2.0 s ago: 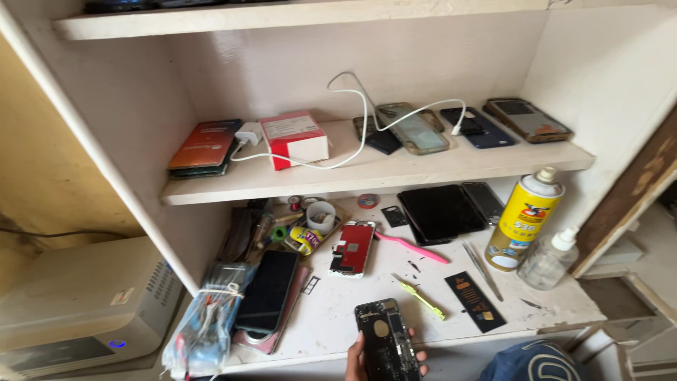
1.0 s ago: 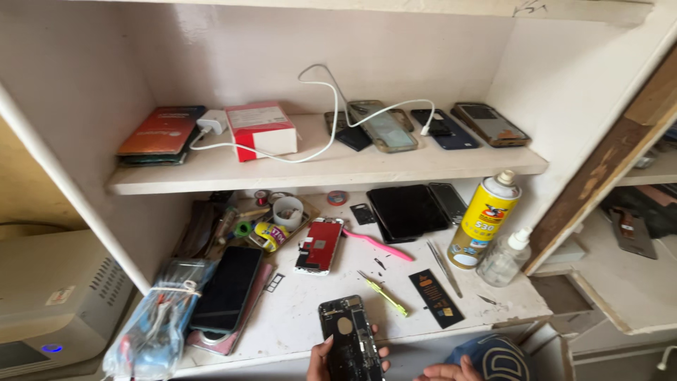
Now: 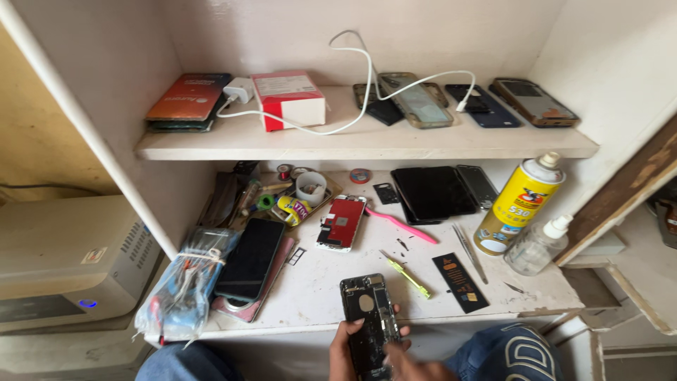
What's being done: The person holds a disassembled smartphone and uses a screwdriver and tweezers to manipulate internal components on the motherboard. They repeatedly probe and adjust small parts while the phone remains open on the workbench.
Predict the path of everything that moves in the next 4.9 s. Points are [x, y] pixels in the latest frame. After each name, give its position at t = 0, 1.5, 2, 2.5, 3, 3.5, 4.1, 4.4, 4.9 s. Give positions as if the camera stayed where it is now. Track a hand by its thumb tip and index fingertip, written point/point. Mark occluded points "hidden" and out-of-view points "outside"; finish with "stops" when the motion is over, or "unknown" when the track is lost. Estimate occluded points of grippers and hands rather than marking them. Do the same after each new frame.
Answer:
opened black smartphone chassis: [371, 323] [353, 315] [359, 312] [360, 306] [360, 305] [361, 305] [352, 309] [355, 299] [358, 299]
flat black phone battery: [459, 283] [459, 283] [459, 283] [451, 272] [460, 267] [461, 267] [377, 294] [353, 320] [354, 317]
thin metal pry tool: hidden hidden hidden hidden [468, 288] [489, 268] [416, 332] [381, 338] [382, 336]
left hand: [358, 323]/[379, 298] [340, 302]/[371, 289] [341, 298]/[372, 287] [342, 292]/[373, 282] [343, 290]/[374, 281] [349, 292]/[374, 281] [338, 290]/[372, 286] [329, 285]/[369, 278] [324, 281]/[369, 275]
right hand: [390, 360]/[388, 339] [382, 348]/[373, 310] [426, 298]/[423, 281] [443, 288]/[461, 283] [457, 279]/[469, 285] [472, 270]/[472, 276] [397, 308]/[389, 309] [365, 336]/[366, 330] [366, 335]/[368, 328]

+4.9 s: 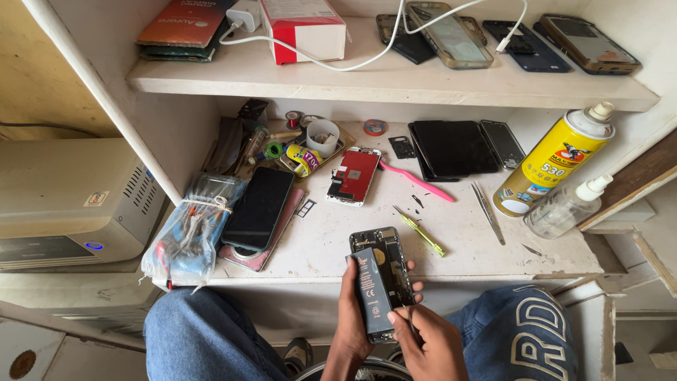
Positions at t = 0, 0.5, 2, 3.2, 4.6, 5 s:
flat black phone battery: [371, 290] [446, 232] [488, 223] stops
thin metal pry tool: [410, 320] [485, 283] [465, 256] [470, 255] [464, 276] [456, 303]
right hand: [392, 318]/[394, 310] [469, 264]/[465, 267] [492, 240]/[462, 248] [502, 241]/[473, 248] [472, 272]/[451, 265] [433, 317]/[424, 294]

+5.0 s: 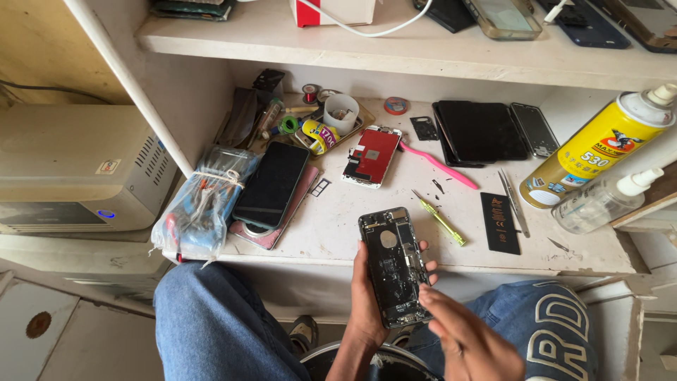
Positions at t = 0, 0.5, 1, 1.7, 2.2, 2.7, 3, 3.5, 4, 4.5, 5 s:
opened black smartphone chassis: [395, 267] [400, 265] [403, 263] [401, 259] [401, 259] [404, 255] [405, 257] [408, 256] [409, 256] [416, 260] [428, 274]
thin metal pry tool: [464, 305] [451, 335] [428, 316] [403, 296] [404, 290] [470, 266] [517, 248] [527, 260] [504, 255] [508, 253] [489, 245]
left hand: [357, 242]/[409, 233] [362, 242]/[417, 236] [366, 240]/[423, 236] [364, 238]/[411, 229] [365, 243]/[403, 228] [367, 239]/[406, 222] [366, 235]/[414, 222] [371, 233]/[419, 223] [372, 230]/[421, 223] [383, 230]/[432, 231] [403, 238]/[451, 254]
right hand: [437, 317]/[430, 292] [432, 319]/[430, 295] [408, 337]/[411, 311] [380, 347]/[384, 314] [375, 334]/[384, 302] [395, 325]/[402, 293] [532, 259]/[516, 250] [510, 256]/[507, 254] [484, 250]/[479, 256] [490, 254]/[483, 255] [487, 245]/[485, 248]

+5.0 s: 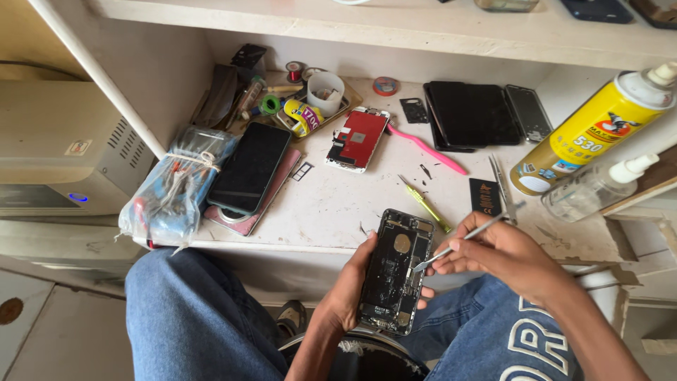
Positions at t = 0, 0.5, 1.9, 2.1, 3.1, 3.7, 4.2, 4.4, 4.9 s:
opened black smartphone chassis: [396, 270] [404, 274] [399, 263] [400, 262] [403, 262] [404, 261] [400, 256] [397, 257] [388, 255]
thin metal pry tool: [460, 241] [464, 232] [504, 303] [504, 312] [484, 325] [479, 327] [444, 331] [436, 330] [432, 325]
left hand: [371, 232]/[421, 249] [384, 233]/[431, 253] [366, 227]/[420, 228] [365, 227]/[418, 228] [369, 228]/[421, 229] [371, 229]/[423, 232] [362, 228]/[422, 232] [359, 228]/[420, 232] [350, 226]/[408, 227]
right hand: [458, 241]/[456, 244] [458, 240]/[456, 243] [496, 303]/[475, 306] [469, 303]/[457, 294] [453, 308]/[443, 283] [452, 304]/[443, 282] [436, 318]/[427, 293] [426, 313]/[418, 290] [420, 309]/[413, 287]

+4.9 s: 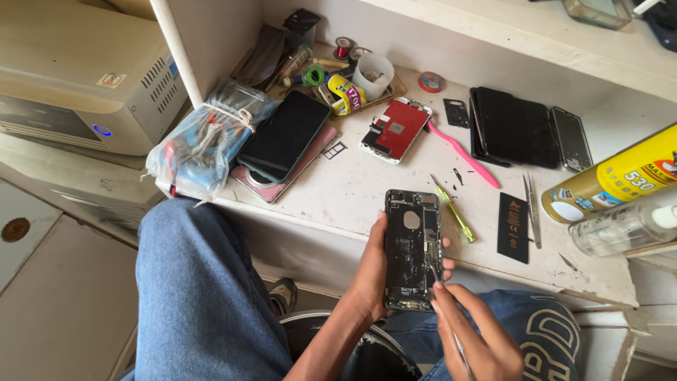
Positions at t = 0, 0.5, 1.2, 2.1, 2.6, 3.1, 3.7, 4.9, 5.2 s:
opened black smartphone chassis: [413, 250] [415, 252] [415, 251] [409, 248] [412, 253] [415, 257] [413, 251] [434, 257] [421, 256]
thin metal pry tool: [453, 328] [458, 333] [448, 329] [452, 322] [472, 333] [460, 349] [527, 301] [507, 293] [491, 296]
left hand: [379, 213]/[438, 226] [383, 214]/[439, 228] [381, 216]/[439, 233] [375, 214]/[443, 237] [380, 217]/[438, 236] [380, 222]/[439, 235] [377, 217]/[434, 223] [402, 218]/[456, 233] [390, 215]/[445, 230]
right hand: [441, 309]/[441, 286] [444, 315]/[445, 288] [439, 310]/[436, 288] [439, 305]/[440, 283] [452, 311]/[446, 287] [447, 308]/[442, 291] [501, 270]/[495, 256] [470, 280]/[460, 275] [457, 282]/[450, 267]

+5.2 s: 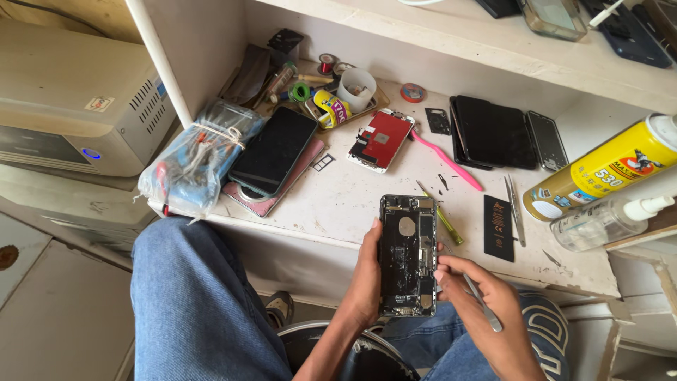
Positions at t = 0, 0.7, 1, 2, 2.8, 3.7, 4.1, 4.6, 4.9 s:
opened black smartphone chassis: [407, 255] [417, 262] [422, 263] [423, 267] [409, 260] [360, 223] [373, 233] [367, 232] [365, 233]
thin metal pry tool: [473, 288] [474, 289] [487, 288] [479, 293] [470, 286] hidden hidden hidden hidden
yellow-green screwdriver: [443, 219] [443, 219] [443, 219] [443, 219] [443, 219] [445, 192] [452, 191] [396, 185] [387, 186]
left hand: [377, 219]/[428, 230] [387, 228]/[421, 238] [393, 228]/[427, 242] [392, 229]/[424, 242] [391, 220]/[406, 254] [351, 204]/[364, 191] [368, 221]/[380, 201] [366, 216]/[362, 186] [365, 216]/[361, 187]
right hand: [441, 277]/[435, 264] [435, 271]/[436, 276] [442, 270]/[446, 276] [444, 274]/[447, 283] [438, 275]/[443, 269] [451, 210]/[461, 208] [457, 199]/[456, 190] [404, 196]/[409, 179] [396, 194]/[400, 177]

